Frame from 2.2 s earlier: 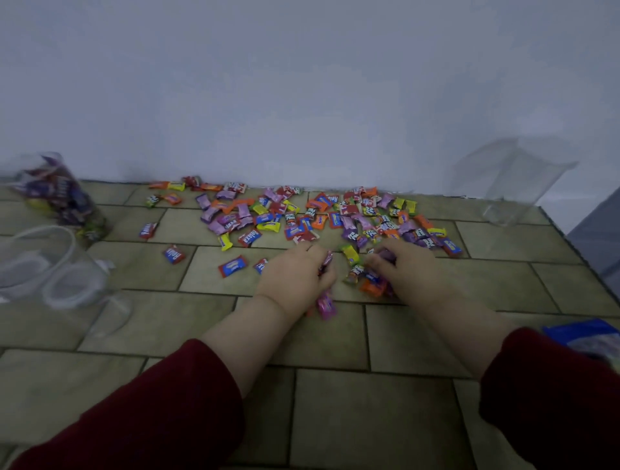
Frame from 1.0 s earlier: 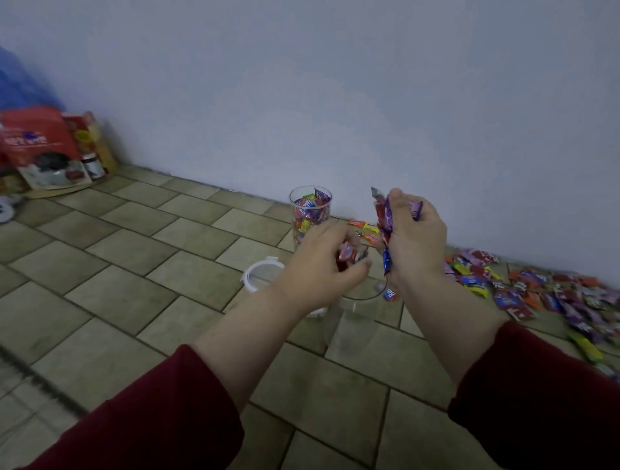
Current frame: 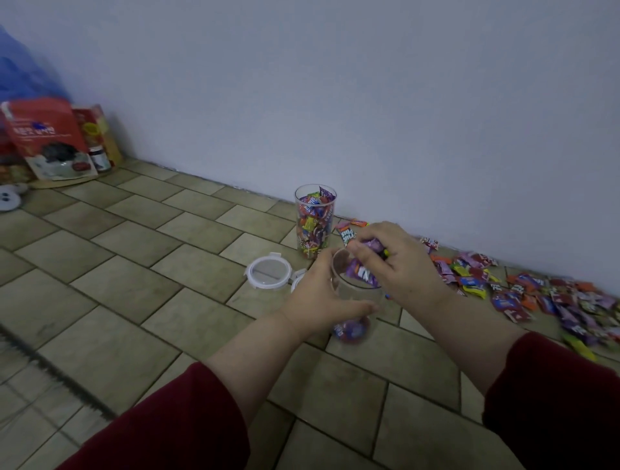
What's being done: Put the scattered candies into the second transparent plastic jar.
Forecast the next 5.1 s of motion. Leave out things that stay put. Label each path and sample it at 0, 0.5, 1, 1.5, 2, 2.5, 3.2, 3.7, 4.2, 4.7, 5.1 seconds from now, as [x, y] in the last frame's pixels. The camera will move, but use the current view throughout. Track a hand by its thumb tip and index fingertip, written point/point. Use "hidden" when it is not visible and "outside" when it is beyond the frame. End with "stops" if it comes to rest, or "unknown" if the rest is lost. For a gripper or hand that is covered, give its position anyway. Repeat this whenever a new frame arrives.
clear plastic jar: [355, 298] [354, 299] [290, 314] [289, 315] [359, 291] stops
handful of wrapped candies: [366, 258] [351, 325] hidden hidden hidden hidden hidden hidden hidden hidden hidden
handful of wrapped candies: hidden hidden hidden hidden hidden [453, 317] [461, 308] [464, 323] [392, 243] [364, 311] hidden
handful of wrapped candies: hidden hidden hidden hidden hidden [554, 368] [527, 324] [537, 318] [471, 245] [415, 222] [372, 223]
left hand: [378, 305]/[351, 253] [370, 310]/[349, 256] [309, 328]/[280, 269] [309, 322]/[281, 266] [381, 304]/[346, 251] [490, 397]/[445, 323] [476, 313]/[462, 297] [474, 319]/[465, 313] [405, 242]/[393, 236] [374, 267]/[365, 242] [381, 297]/[354, 248]
right hand: [353, 240]/[353, 243] [359, 233]/[358, 248] [356, 330]/[338, 316] [340, 331]/[339, 314] [430, 319]/[428, 297] [527, 430]/[528, 356] [506, 325]/[498, 312] [518, 310]/[524, 312] [456, 220]/[457, 226] [410, 195]/[409, 202] [355, 219]/[357, 218]

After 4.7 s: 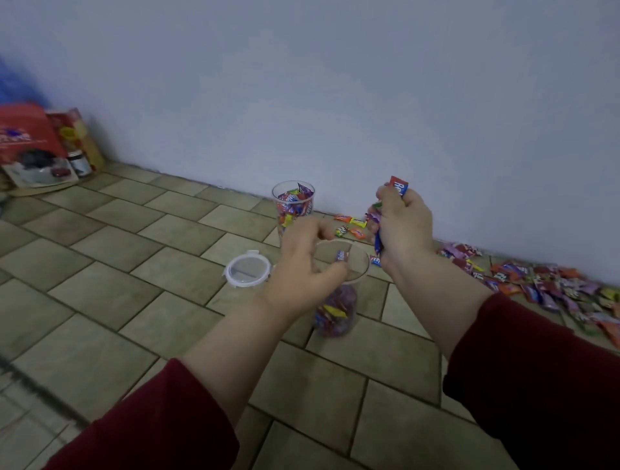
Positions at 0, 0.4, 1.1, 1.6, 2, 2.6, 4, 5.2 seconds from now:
handful of wrapped candies: [386, 215] [340, 218] [346, 299] hidden hidden hidden hidden hidden
handful of wrapped candies: hidden hidden hidden hidden [482, 282] [498, 296] [342, 297] hidden
handful of wrapped candies: hidden hidden hidden outside outside [563, 322] [389, 228] [340, 276]
left hand: [344, 263]/[336, 238] [356, 293]/[329, 244] [374, 298]/[326, 249] [559, 412]/[539, 346] [534, 323]/[509, 275] [515, 311]/[500, 300] [354, 242]/[359, 223] [366, 304]/[316, 249]
right hand: [382, 188]/[380, 195] [325, 214]/[327, 214] [433, 313]/[427, 311] outside [601, 355]/outside [557, 322]/[561, 315] [394, 186]/[389, 195] [438, 326]/[441, 306]

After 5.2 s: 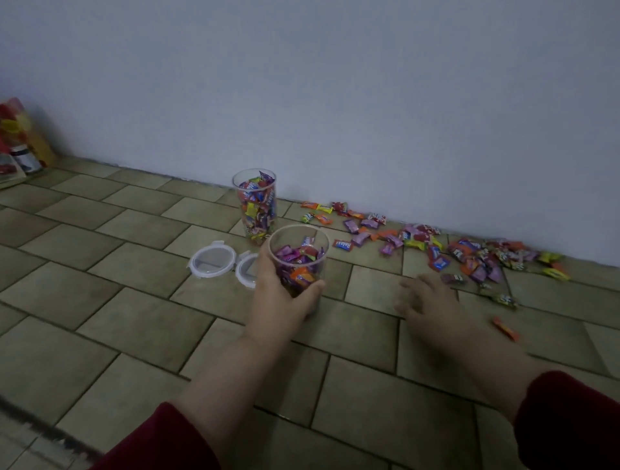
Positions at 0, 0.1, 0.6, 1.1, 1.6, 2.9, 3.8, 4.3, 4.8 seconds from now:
clear plastic jar: [299, 270] [302, 268] [314, 254] [312, 251] [309, 262] [310, 263] [374, 261] [375, 265] [367, 271]
handful of wrapped candies: [373, 235] [373, 235] [364, 230] [358, 220] [348, 205] [307, 246] hidden hidden hidden
handful of wrapped candies: hidden hidden hidden hidden hidden hidden [447, 254] [430, 237] [373, 235]
left hand: [325, 285]/[276, 234] [327, 282]/[284, 236] [330, 269]/[300, 222] [329, 259]/[301, 219] [319, 273]/[294, 228] [319, 273]/[296, 230] [385, 273]/[371, 227] [385, 275]/[375, 229] [378, 279]/[361, 232]
right hand: [397, 302]/[401, 284] [390, 308]/[401, 280] [337, 243]/[362, 214] [348, 241]/[351, 237] [335, 188]/[333, 197] [337, 300]/[354, 280] [413, 259]/[425, 248] [425, 225]/[423, 229] [365, 235]/[358, 231]

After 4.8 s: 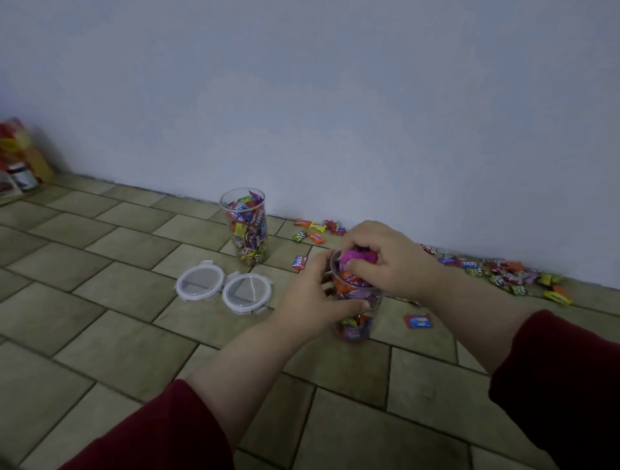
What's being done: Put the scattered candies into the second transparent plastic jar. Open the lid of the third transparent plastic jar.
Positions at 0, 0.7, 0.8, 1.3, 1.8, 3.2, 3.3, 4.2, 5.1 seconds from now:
clear plastic jar: [356, 295] [333, 293] [325, 290] [276, 275] [270, 273] stops
clear plastic jar: hidden hidden hidden hidden outside outside outside [410, 386] [381, 361]
round clip-on plastic lid: hidden hidden hidden hidden outside outside outside [426, 368] [392, 315]
handful of wrapped candies: [356, 262] [323, 272] [323, 272] [323, 272] hidden hidden hidden hidden hidden
left hand: [363, 306]/[347, 256] [347, 307]/[325, 257] [339, 303]/[314, 256] [288, 286]/[253, 244] [419, 370]/[418, 353] outside/[599, 292] outside/[597, 285] [409, 393]/[394, 313] [411, 361]/[378, 294]
right hand: [348, 261]/[342, 257] [344, 271]/[342, 279] [344, 263]/[334, 258] [331, 329]/[324, 313] [453, 365]/[442, 344] outside outside [378, 282]/[395, 307] [381, 331]/[386, 290]

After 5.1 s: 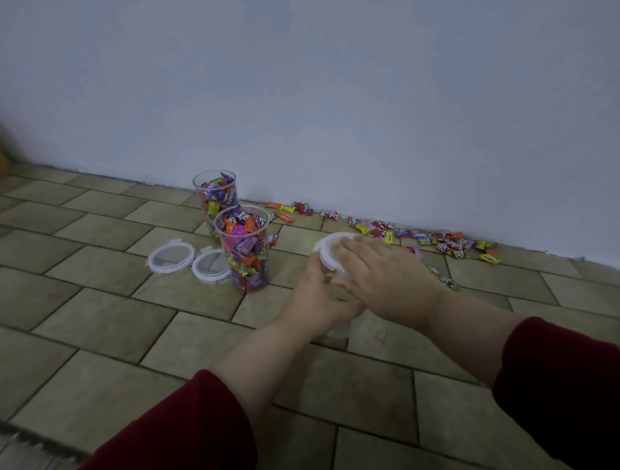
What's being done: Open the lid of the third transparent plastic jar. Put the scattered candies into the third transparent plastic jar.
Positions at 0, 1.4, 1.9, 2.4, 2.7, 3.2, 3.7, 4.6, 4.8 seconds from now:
clear plastic jar: [337, 298] [342, 291] [343, 282] [297, 278] [279, 275] [265, 267] [261, 263] [265, 260] [265, 260]
round clip-on plastic lid: [341, 254] [347, 247] [350, 233] [372, 289] [327, 327] [319, 320] stops
left hand: [364, 303]/[337, 253] [363, 301]/[334, 255] [353, 305]/[331, 262] [317, 294]/[281, 249] [302, 291]/[260, 246] [282, 286]/[252, 251] [274, 287]/[248, 244] [358, 273]/[353, 264] [342, 243]/[328, 236]
right hand: [336, 276]/[342, 246] [372, 256]/[343, 226] [382, 224]/[359, 217] [396, 290]/[383, 287] [358, 340]/[337, 329] [338, 302]/[320, 290] [266, 257]/[263, 235] [392, 266]/[390, 258] [386, 260]/[381, 243]

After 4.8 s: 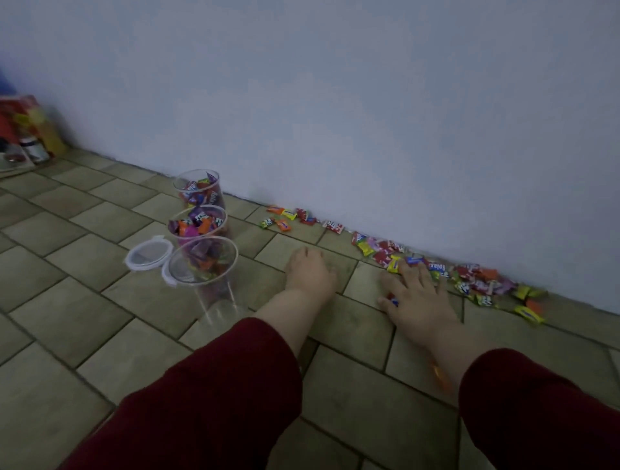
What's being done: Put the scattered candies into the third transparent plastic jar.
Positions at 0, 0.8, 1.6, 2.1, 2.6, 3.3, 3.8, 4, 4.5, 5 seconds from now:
handful of wrapped candies: [289, 217] [300, 217] [354, 241] [413, 272] [450, 289] [416, 300] [368, 252] [267, 203] [203, 236] [194, 248]
handful of wrapped candies: [402, 260] [388, 251] [443, 274] [460, 290] [483, 300] [451, 309] [424, 277] [365, 254] [282, 235] [287, 238]
left hand: [329, 265]/[318, 253] [318, 218]/[292, 211] [369, 240]/[350, 233] [418, 275]/[413, 267] [461, 303]/[463, 274] [420, 301]/[409, 286] [382, 248]/[360, 260] [291, 198]/[268, 216] [234, 242]/[224, 241] [226, 252]/[216, 249]
right hand: [379, 295]/[380, 271] [365, 256]/[363, 239] [399, 268]/[396, 260] [446, 285]/[454, 273] [485, 287]/[490, 285] [446, 304]/[452, 297] [418, 262]/[425, 279] [351, 236]/[354, 249] [261, 215]/[263, 226] [264, 215]/[269, 226]

